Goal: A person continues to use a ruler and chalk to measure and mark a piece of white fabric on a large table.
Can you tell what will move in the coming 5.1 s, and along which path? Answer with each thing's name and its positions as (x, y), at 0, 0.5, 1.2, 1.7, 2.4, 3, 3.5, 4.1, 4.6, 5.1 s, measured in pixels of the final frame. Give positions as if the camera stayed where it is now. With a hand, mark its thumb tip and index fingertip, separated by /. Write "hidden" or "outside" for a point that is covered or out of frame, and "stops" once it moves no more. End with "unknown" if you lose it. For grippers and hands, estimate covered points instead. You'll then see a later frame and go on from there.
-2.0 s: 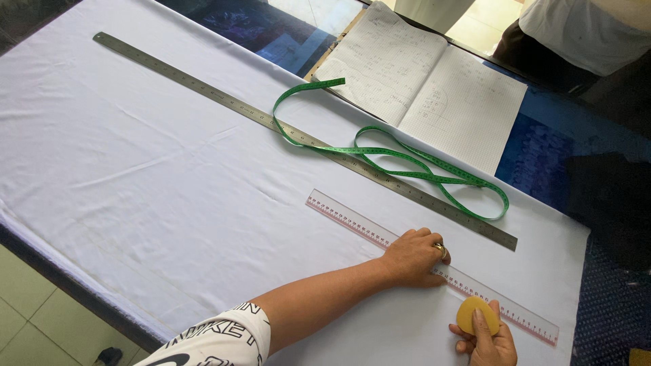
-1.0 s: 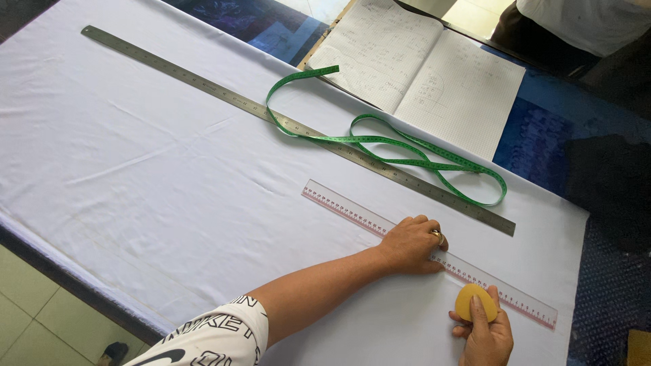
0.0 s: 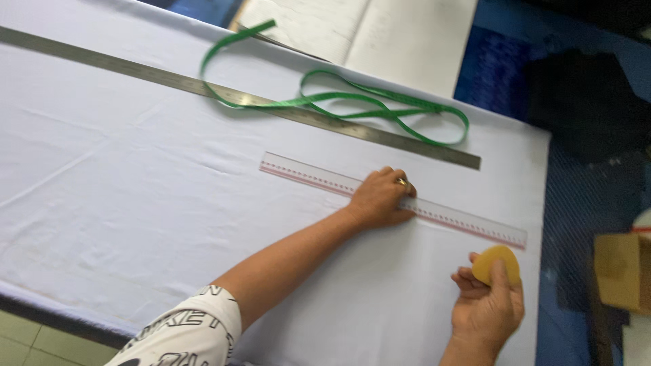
yellow tailor's chalk: (495, 266) (428, 253) (412, 222) (400, 219) (415, 222) stops
left hand: (412, 219)/(415, 202) (405, 215)/(409, 196) (392, 211)/(396, 192) (389, 209)/(397, 193) (399, 213)/(402, 194) stops
right hand: (499, 268)/(495, 260) (422, 257)/(421, 270) (410, 229)/(412, 240) (398, 227)/(400, 235) (413, 228)/(415, 241) stops

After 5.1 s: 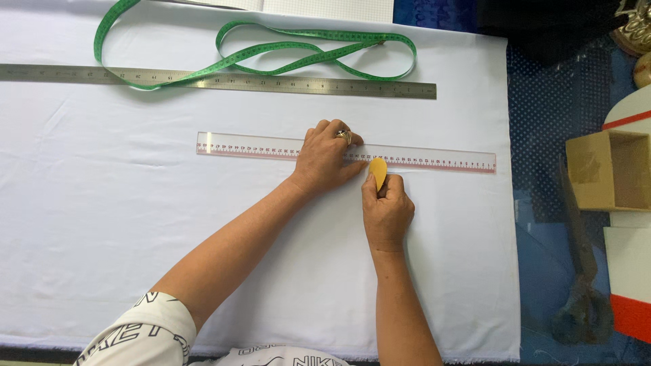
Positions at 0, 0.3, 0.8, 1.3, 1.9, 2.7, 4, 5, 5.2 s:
yellow tailor's chalk: (378, 174) (383, 173) (379, 172) (376, 172) (373, 174) (374, 174) (370, 194) (380, 280) (379, 276)
left hand: (362, 168)/(358, 148) (361, 168)/(359, 148) (362, 169)/(358, 148) (360, 167)/(358, 147) (359, 167)/(359, 147) (358, 168)/(358, 148) (357, 167)/(359, 148) (368, 170)/(375, 148) (369, 170)/(372, 149)
right hand: (376, 181)/(379, 193) (381, 180)/(383, 193) (378, 180)/(382, 192) (374, 180)/(379, 193) (371, 181)/(376, 192) (373, 182)/(377, 191) (370, 201)/(373, 207) (373, 290)/(380, 304) (373, 287)/(381, 299)

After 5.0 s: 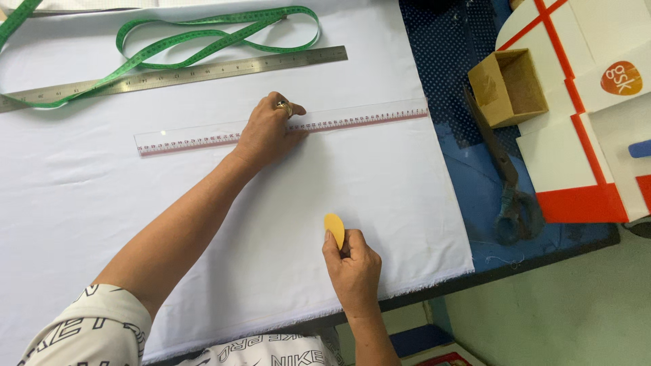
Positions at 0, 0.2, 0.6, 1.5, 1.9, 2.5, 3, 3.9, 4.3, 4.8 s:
clear plastic ruler with red edge: (283, 126) (284, 128) (283, 128) (295, 128) (295, 182) (296, 189) (306, 188) (359, 107) (292, 195) (301, 210)
yellow tailor's chalk: (335, 231) (333, 228) (332, 225) (316, 216) (319, 222) (324, 228) (317, 202) (369, 253) (352, 309) (351, 323)
left hand: (303, 138)/(304, 115) (305, 137)/(303, 118) (304, 138)/(302, 121) (294, 140)/(289, 124) (298, 195)/(298, 175) (298, 201)/(297, 182) (303, 203)/(300, 184) (294, 155)/(291, 142) (295, 201)/(260, 156) (302, 203)/(297, 162)
right hand: (331, 241)/(340, 252) (330, 239)/(340, 247) (329, 236)/(339, 246) (314, 226)/(324, 236) (316, 230)/(324, 240) (320, 234)/(328, 246) (316, 212)/(322, 220) (362, 259)/(365, 260) (349, 317)/(353, 310) (347, 330)/(352, 324)

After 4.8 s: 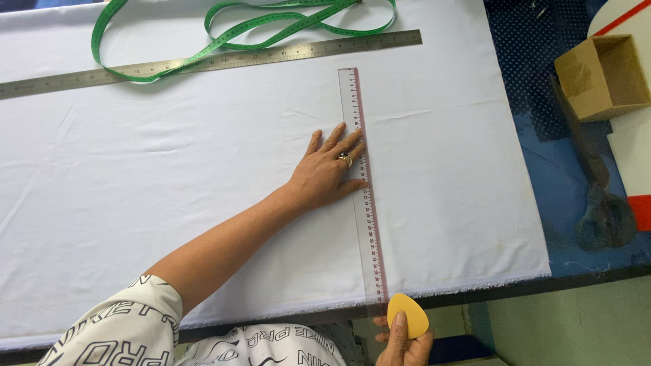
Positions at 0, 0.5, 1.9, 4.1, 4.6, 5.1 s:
clear plastic ruler with red edge: (363, 196) (363, 194) (366, 194) (347, 200) (358, 250) (372, 235)
yellow tailor's chalk: (407, 315) (413, 316) (384, 168) hidden (415, 320) (424, 323)
left hand: (367, 188)/(363, 147) (372, 204)/(363, 145) (371, 204)/(364, 149) (348, 215)/(347, 165) (342, 196)/(333, 150) (363, 189)/(360, 151)
right hand: (403, 322)/(407, 317) (408, 322)/(413, 317) (382, 177)/(395, 188) unknown

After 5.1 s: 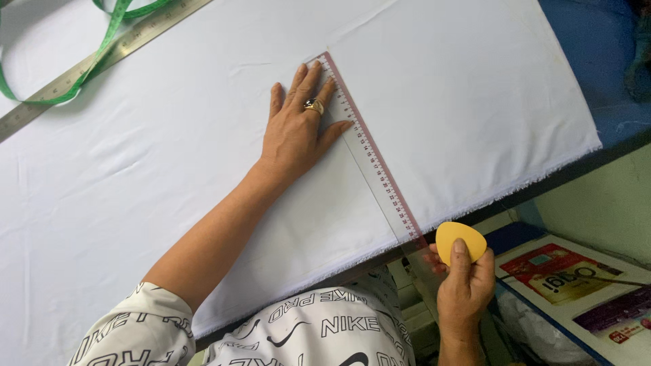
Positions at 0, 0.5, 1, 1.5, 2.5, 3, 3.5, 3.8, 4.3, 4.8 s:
clear plastic ruler with red edge: (376, 174) (368, 170) (366, 165) (366, 163) (371, 169) (368, 164) (368, 167) (368, 169) (362, 156) (360, 148)
yellow tailor's chalk: (460, 244) (456, 239) (456, 236) (457, 237) (333, 17) (319, 16) (324, 17) (324, 17) (347, 12) (337, 61)
left hand: (349, 128)/(330, 84) (342, 123)/(327, 85) (348, 127)/(327, 82) (345, 124)/(325, 81) (341, 104)/(323, 69) (343, 104)/(320, 61) (342, 105)/(320, 60) (338, 104)/(315, 61) (339, 112)/(308, 61) (343, 106)/(307, 54)
right hand: (461, 248)/(457, 246) (457, 245)/(451, 246) (458, 241)/(452, 242) (457, 242)/(452, 245) (336, 27)/(338, 17) (319, 22)/(317, 16) (322, 25)/(319, 18) (323, 23)/(320, 16) (347, 17)/(351, 14) (336, 68)/(339, 65)

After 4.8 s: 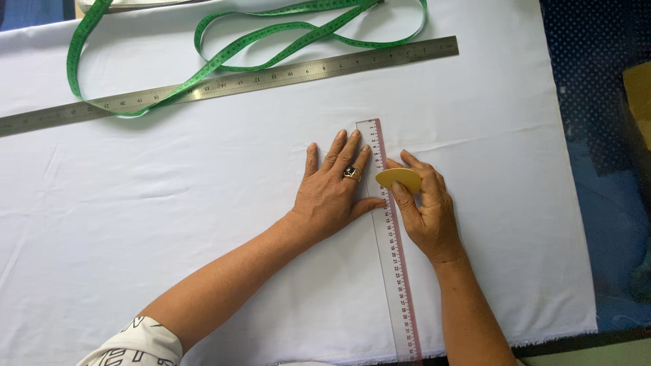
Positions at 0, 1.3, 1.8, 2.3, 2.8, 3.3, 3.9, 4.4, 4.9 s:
clear plastic ruler with red edge: (393, 261) (384, 228) (387, 227) (390, 226) (391, 268) (389, 264) (387, 268) stops
yellow tailor's chalk: (399, 181) (401, 176) (401, 172) (402, 168) (398, 175) (395, 176) (394, 179) (397, 183) (396, 184)
left hand: (386, 210)/(368, 154) (383, 211)/(370, 157) (358, 207)/(338, 155) (272, 243)/(242, 201) (342, 189)/(343, 175) (377, 196)/(369, 151) (374, 201)/(367, 156) stops
right hand: (396, 188)/(398, 184) (399, 186)/(407, 165) unknown

